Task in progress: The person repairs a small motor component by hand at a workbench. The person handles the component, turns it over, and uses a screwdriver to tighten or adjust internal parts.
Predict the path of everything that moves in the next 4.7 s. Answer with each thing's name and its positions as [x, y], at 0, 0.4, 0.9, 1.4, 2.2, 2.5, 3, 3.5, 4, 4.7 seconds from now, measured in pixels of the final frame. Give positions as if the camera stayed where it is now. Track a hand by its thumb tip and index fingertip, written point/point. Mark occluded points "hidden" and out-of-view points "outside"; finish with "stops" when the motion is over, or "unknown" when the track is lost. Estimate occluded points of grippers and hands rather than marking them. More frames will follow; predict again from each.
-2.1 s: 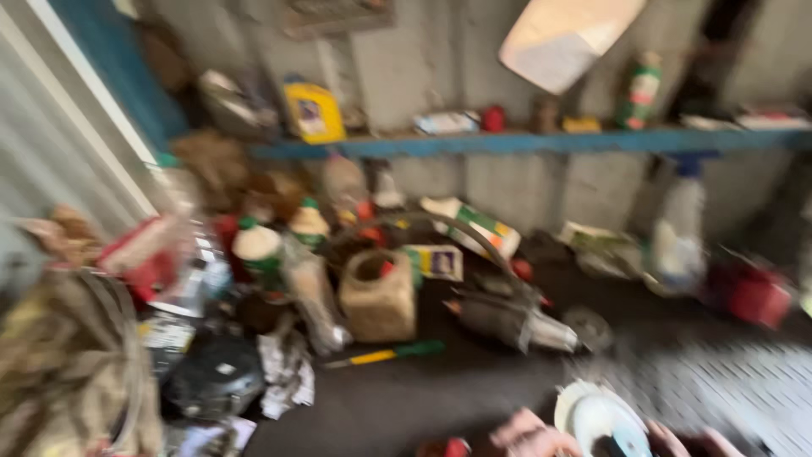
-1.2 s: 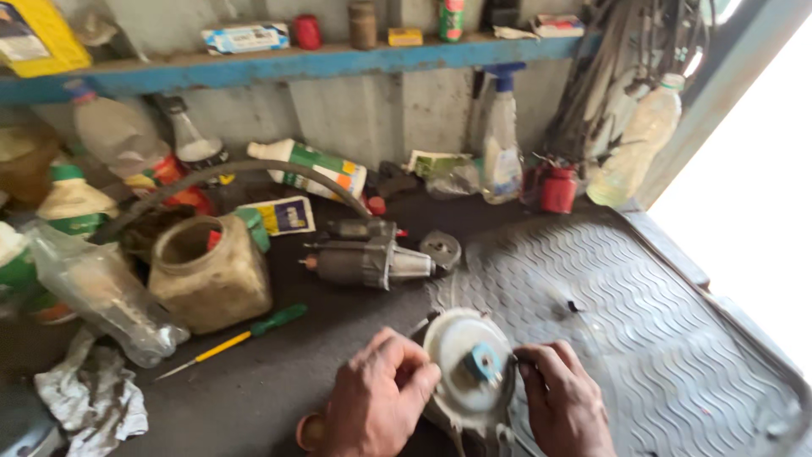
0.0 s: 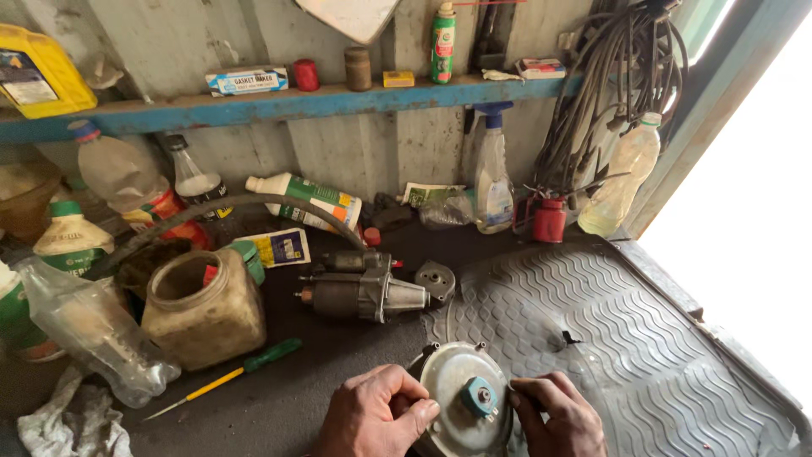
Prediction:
round metal housing with blue connector: [464, 400] [459, 399] [470, 396] [465, 407] [472, 407] [471, 408] [470, 406] [466, 406] [468, 411] [452, 411]
small dark screw: hidden hidden hidden hidden hidden hidden hidden [544, 378] [539, 398] [539, 398]
left hand: [431, 405]/[421, 394] [429, 402]/[415, 390] [436, 407]/[431, 388] [433, 411]/[427, 400] [439, 408]/[431, 400] [440, 408]/[435, 398] [443, 411]/[431, 403] [428, 421]/[425, 404] [431, 354]/[429, 354] [424, 356]/[423, 355]
right hand: [510, 390]/[516, 382] [510, 389]/[516, 378] [538, 392]/[541, 369] [520, 391]/[531, 401] [522, 394]/[521, 387] [523, 389]/[539, 389] [525, 396]/[526, 394] [543, 404]/[551, 368] outside/[558, 445] [498, 361]/[499, 347]

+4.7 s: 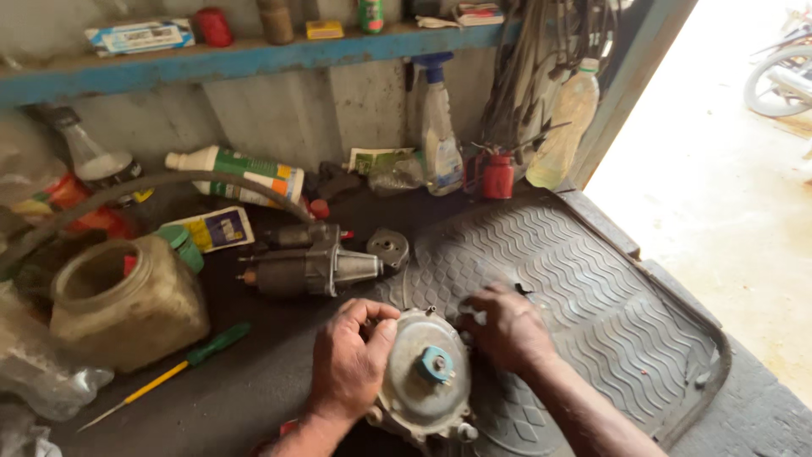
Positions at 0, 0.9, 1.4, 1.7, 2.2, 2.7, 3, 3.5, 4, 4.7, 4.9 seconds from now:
round metal housing with blue connector: [424, 373] [450, 397] [456, 408] [451, 403] [442, 394] [446, 394] [447, 395] [451, 399] [451, 402] [439, 400] [444, 401]
metal hex key: hidden hidden [556, 414] [557, 432] [447, 324] [433, 324] [434, 325] [435, 329] [467, 319] [432, 327] [445, 348]
left hand: [394, 322]/[393, 321] [419, 378]/[412, 359] [425, 391]/[419, 371] [420, 373]/[414, 355] [413, 378]/[405, 353] [417, 377]/[407, 352] [420, 380]/[410, 353] [421, 381]/[411, 354] [419, 398]/[411, 359] [412, 381]/[406, 351] [414, 385]/[407, 354]
right hand: [469, 320]/[470, 307] [555, 416]/[550, 380] [562, 419]/[569, 411] [559, 397]/[563, 389] [456, 323]/[457, 309] [445, 326]/[448, 320] [445, 318]/[448, 314] [445, 323]/[450, 319] [469, 312]/[476, 307] [437, 341]/[426, 320] [431, 332]/[440, 310]

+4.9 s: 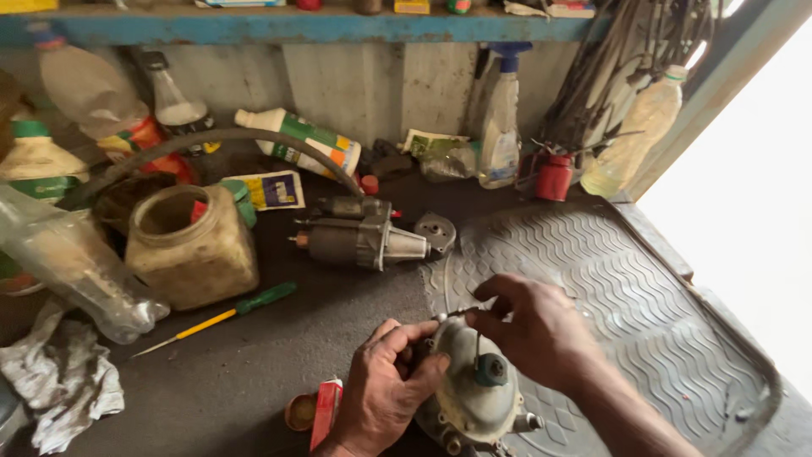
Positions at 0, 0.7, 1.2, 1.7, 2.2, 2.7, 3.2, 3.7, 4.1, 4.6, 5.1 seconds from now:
round metal housing with blue connector: [473, 383] [462, 376] [468, 384] [496, 376] [459, 355] [474, 377] [469, 394] [473, 383] [465, 382] [459, 383] [490, 386]
metal hex key: [478, 333] [554, 326] [570, 380] [602, 380] [590, 374] [580, 367] [536, 340] [545, 337] [549, 340] [557, 346] [580, 346]
left hand: [446, 364]/[439, 334] [460, 316]/[464, 309] [475, 322]/[477, 317] [500, 318]/[501, 316] [462, 308]/[456, 303] [488, 319]/[478, 303] [474, 330]/[475, 319] [485, 321]/[472, 308] [480, 322]/[460, 312] [473, 321]/[457, 309] [498, 321]/[487, 314]
right hand: [467, 315]/[476, 295] [549, 333]/[553, 326] [571, 387]/[572, 371] [604, 386]/[603, 374] [580, 373]/[578, 354] [574, 374]/[577, 353] [537, 347]/[535, 324] [548, 342]/[544, 324] [552, 347]/[546, 331] [561, 351]/[553, 335] [579, 350]/[575, 334]

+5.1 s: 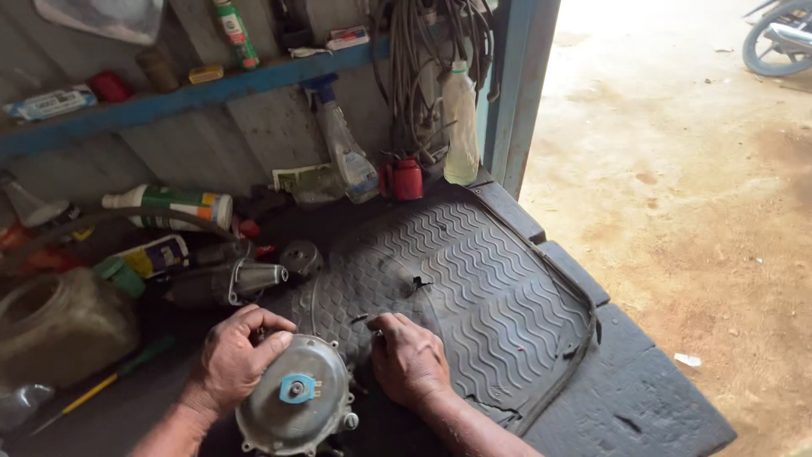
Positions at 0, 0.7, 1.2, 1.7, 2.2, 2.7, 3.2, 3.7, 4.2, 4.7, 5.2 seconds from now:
round metal housing with blue connector: [293, 394] [279, 391] [294, 376] [282, 405] [280, 402] stops
metal hex key: [377, 333] hidden hidden [363, 334] [360, 332] hidden hidden hidden hidden hidden hidden
left hand: [290, 334]/[288, 329] [266, 347]/[274, 336] [293, 329]/[296, 325] [284, 354]/[275, 347] [279, 350]/[275, 346] [281, 354]/[280, 348] [268, 358]/[271, 349] [271, 349]/[274, 344] [249, 306]/[257, 313] outside/[174, 455] [48, 454]/[51, 455]
right hand: [375, 337]/[372, 323] [358, 335]/[356, 315] [369, 336]/[366, 317] [365, 341]/[365, 323] [360, 340]/[358, 322] [361, 347]/[356, 336] [331, 329]/[340, 325] [335, 323]/[341, 318] [331, 325]/[339, 315] [339, 331]/[349, 329] [319, 304]/[327, 301]

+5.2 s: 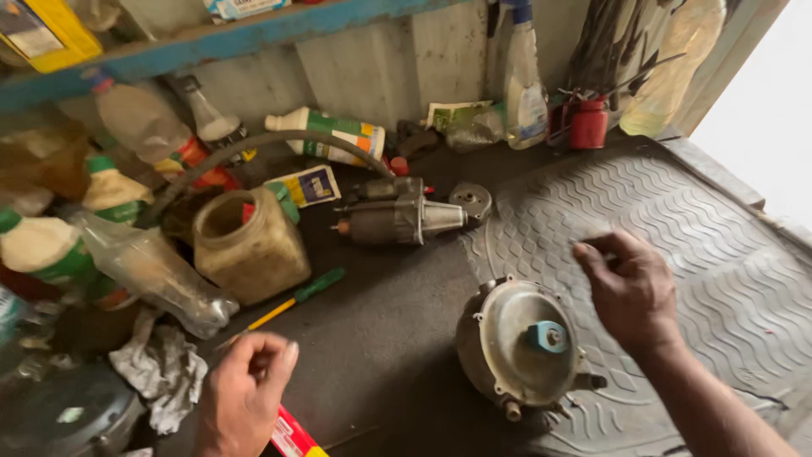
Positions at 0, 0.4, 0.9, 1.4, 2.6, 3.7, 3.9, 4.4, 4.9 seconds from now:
round metal housing with blue connector: [523, 345] [523, 345] [523, 345] [523, 345] [540, 337] [535, 333] [532, 327] [540, 335] [535, 329]
metal hex key: hidden [512, 383] outside outside [619, 375] [600, 372] [572, 380] [602, 382] [604, 382]
left hand: [298, 349]/[294, 350] [415, 306]/[448, 324] [685, 289]/[681, 298] outside [545, 411]/[499, 293] [542, 407]/[479, 279] [546, 400]/[479, 277] [505, 307]/[507, 289] [506, 298]/[498, 295]
right hand: [576, 253]/[580, 251] [488, 372]/[499, 349] outside outside [616, 388]/[627, 352] [595, 378]/[593, 358] [595, 381]/[587, 360] [639, 372]/[619, 350] [636, 391]/[634, 357]

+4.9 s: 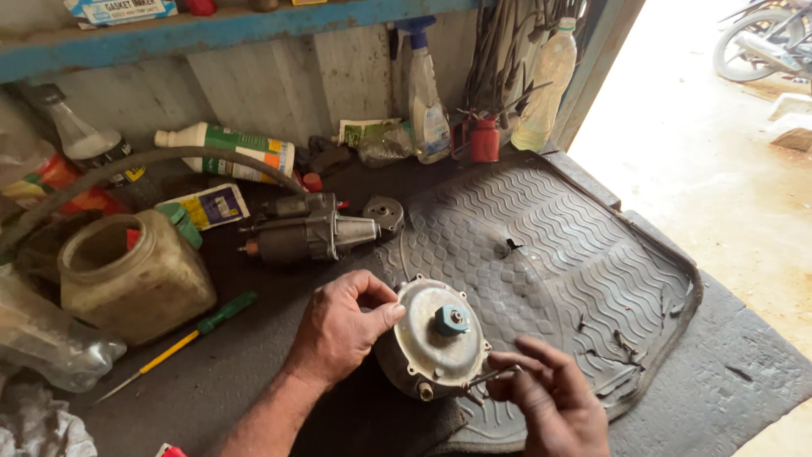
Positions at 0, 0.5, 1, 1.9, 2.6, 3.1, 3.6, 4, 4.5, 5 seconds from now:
round metal housing with blue connector: [434, 334] [437, 343] [436, 335] [442, 370] [442, 369] [444, 369] [448, 369] [445, 360] stops
metal hex key: [495, 373] [480, 392] [511, 374] [456, 294] [448, 296] [445, 296] [449, 301] [471, 302] stops
green and yellow screwdriver: [188, 339] [188, 339] [188, 339] [188, 339] [188, 339] [188, 339] [188, 339] [188, 339] [210, 333] [292, 372]
left hand: [399, 309]/[393, 307] [391, 316]/[397, 312] [417, 337]/[386, 295] [445, 327]/[442, 303] [448, 327]/[451, 309] [455, 338]/[441, 293] [459, 338]/[444, 308] [354, 309]/[337, 286] [225, 337]/[213, 302] [318, 381]/[323, 345]
right hand: [519, 377]/[517, 345] [489, 391]/[485, 376] [500, 381]/[497, 358] [466, 300]/[467, 289] [455, 305]/[456, 297] [458, 307]/[456, 293] [480, 313]/[468, 305] [527, 333]/[529, 289] [562, 365]/[569, 337] [501, 383]/[485, 342]

